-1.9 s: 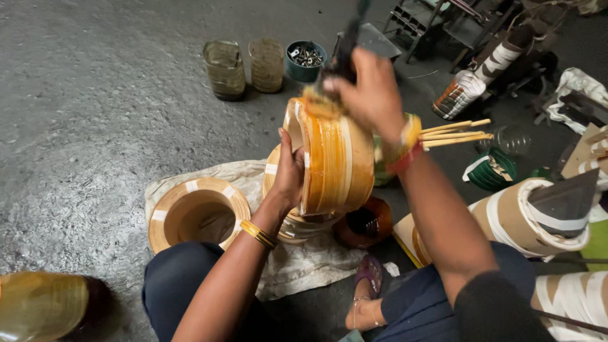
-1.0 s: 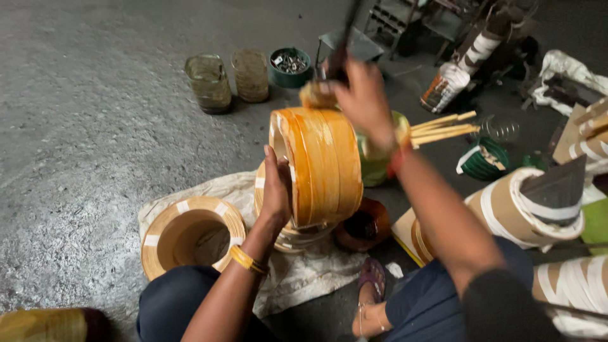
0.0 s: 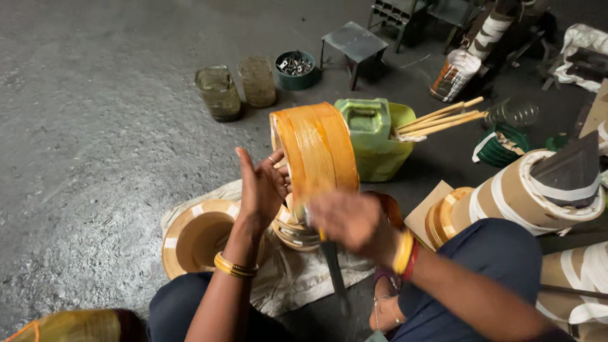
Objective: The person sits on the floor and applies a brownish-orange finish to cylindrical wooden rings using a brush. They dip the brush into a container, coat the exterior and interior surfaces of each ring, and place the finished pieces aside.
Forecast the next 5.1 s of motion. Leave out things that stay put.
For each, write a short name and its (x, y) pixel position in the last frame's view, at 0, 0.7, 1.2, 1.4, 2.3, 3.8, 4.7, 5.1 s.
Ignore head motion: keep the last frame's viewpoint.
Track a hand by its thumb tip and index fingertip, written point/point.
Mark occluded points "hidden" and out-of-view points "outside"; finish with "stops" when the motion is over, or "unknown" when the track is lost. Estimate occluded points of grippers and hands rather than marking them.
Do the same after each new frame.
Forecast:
black-handled paintbrush: (327, 251) (291, 105) (323, 147) (309, 108) (465, 190) (264, 116) (337, 188) (351, 190)
tan cylindrical ring with white tape: (314, 160) (268, 176) (272, 173) (270, 175) (296, 152) (303, 165) stops
left hand: (239, 150)/(296, 150) (204, 176)/(220, 166) (204, 175)/(218, 166) (204, 175)/(219, 166) (320, 198)/(305, 167) (179, 146)/(189, 139) (184, 160)/(194, 156) (183, 163)/(192, 158)
right hand: (322, 220)/(314, 210) (271, 117)/(281, 114) (307, 162)/(305, 167) (293, 117)/(297, 115) (441, 186)/(445, 181) (258, 136)/(273, 126) (322, 205)/(325, 193) (350, 194)/(330, 190)

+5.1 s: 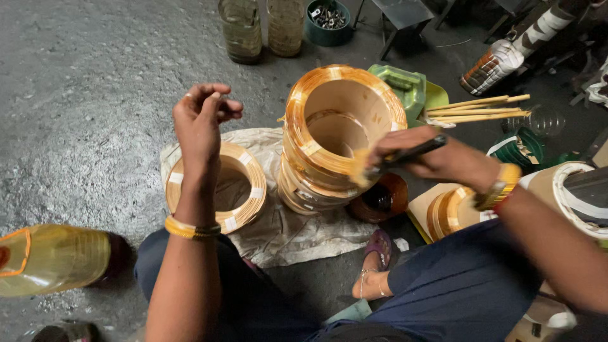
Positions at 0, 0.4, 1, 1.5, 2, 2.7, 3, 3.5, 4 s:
black-handled paintbrush: (392, 160) (410, 127) (390, 195) hidden hidden hidden hidden hidden hidden
tan cylindrical ring with white tape: (344, 123) (344, 123) (344, 123) (356, 113) (393, 118) outside (588, 172) (572, 180) (572, 184)
left hand: (215, 93)/(225, 90) (213, 103)/(224, 99) (235, 112)/(244, 107) (246, 113)/(254, 107) (304, 122)/(311, 112) (607, 84)/(587, 98) (571, 116)/(549, 137) (551, 128)/(538, 144) (555, 130)/(540, 131)
right hand: (389, 163)/(371, 155) (401, 150)/(395, 136) (395, 197)/(400, 191) (334, 175)/(348, 145) (449, 109)/(424, 99) outside outside/(607, 204) outside/(605, 204) outside/(598, 205)

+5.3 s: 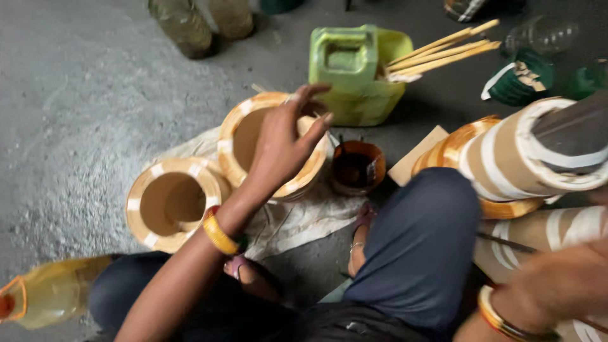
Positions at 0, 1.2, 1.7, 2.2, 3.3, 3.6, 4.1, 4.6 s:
black-handled paintbrush: hidden (405, 141) (366, 121) (260, 260) (255, 44) (295, 239) (222, 82) (267, 218)
tan cylindrical ring with white tape: (272, 145) (256, 128) (247, 146) (252, 152) (205, 177) (228, 161) (269, 149) (268, 140)
left hand: (330, 122)/(326, 88) (255, 112)/(260, 114) (232, 122)/(255, 140) (209, 125)/(247, 138) (179, 98)/(159, 51) (191, 94)/(177, 58) (226, 112)/(259, 118) (229, 106)/(253, 114)
right hand: (604, 237)/outside (393, 136)/(400, 132) (376, 117)/(373, 107) (263, 244)/(244, 235) (250, 78)/(261, 61) (292, 230)/(276, 218) (211, 106)/(214, 90) (264, 205)/(243, 199)

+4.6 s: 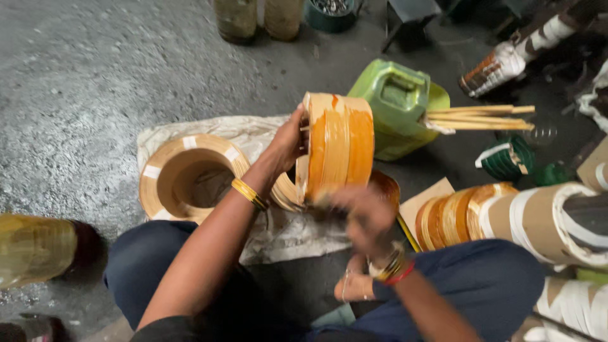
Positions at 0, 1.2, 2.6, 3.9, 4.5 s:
black-handled paintbrush: (353, 217) (336, 249) (361, 247) (391, 177) (347, 84)
tan cylindrical ring with white tape: (335, 149) (341, 162) (334, 154) (331, 152) (328, 155)
left hand: (302, 107)/(318, 122) (310, 99)/(350, 113) (305, 126)/(340, 146) (305, 124)/(336, 133) (303, 127)/(344, 140)
right hand: (350, 204)/(338, 193) (330, 240)/(320, 230) (362, 225)/(352, 217) (383, 165)/(377, 156) (339, 91)/(343, 76)

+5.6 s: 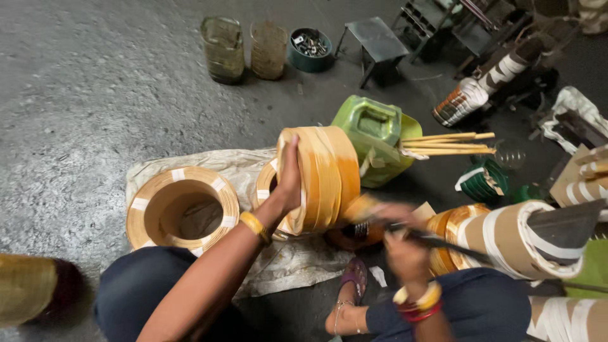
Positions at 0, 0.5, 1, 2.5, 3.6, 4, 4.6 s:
black-handled paintbrush: (409, 233) (325, 255) (306, 174) (354, 258) (397, 211) (347, 194) (313, 103)
tan cylindrical ring with white tape: (319, 180) (315, 174) (310, 176) (306, 184) (308, 175) (313, 183) (305, 186)
left hand: (294, 132)/(326, 135) (279, 148)/(319, 156) (265, 149)/(314, 160) (277, 127)/(320, 139) (261, 139)/(286, 154) (260, 156)/(276, 171) (260, 160)/(277, 175)
right hand: (380, 216)/(379, 208) (327, 245)/(316, 226) (301, 168)/(292, 158) (356, 241)/(347, 236) (393, 206)/(391, 200) (347, 189)/(339, 183) (297, 126)/(307, 119)

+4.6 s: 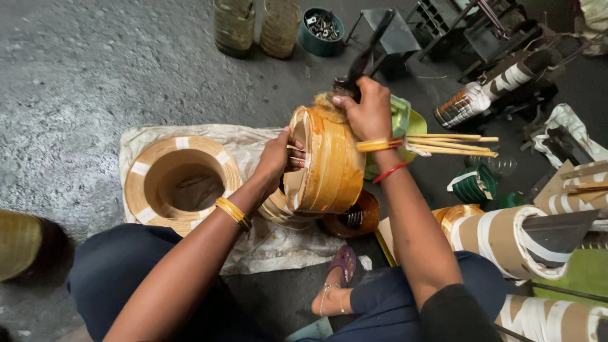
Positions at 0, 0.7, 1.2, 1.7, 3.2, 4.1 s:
black-handled paintbrush: (353, 74) (361, 75) (366, 194) (389, 185) (366, 125) (374, 121)
tan cylindrical ring with white tape: (326, 161) (331, 159) (334, 151) (334, 152) (308, 164) (309, 162)
left hand: (285, 130)/(299, 147) (284, 134)/(299, 152) (290, 132)/(303, 151) (308, 120)/(330, 126) (272, 132)/(289, 133) (266, 134)/(282, 133)
right hand: (334, 96)/(344, 90) (343, 98)/(362, 91) (376, 199)/(362, 183) (385, 175)/(377, 165) (359, 119)/(359, 115) (353, 125)/(356, 114)

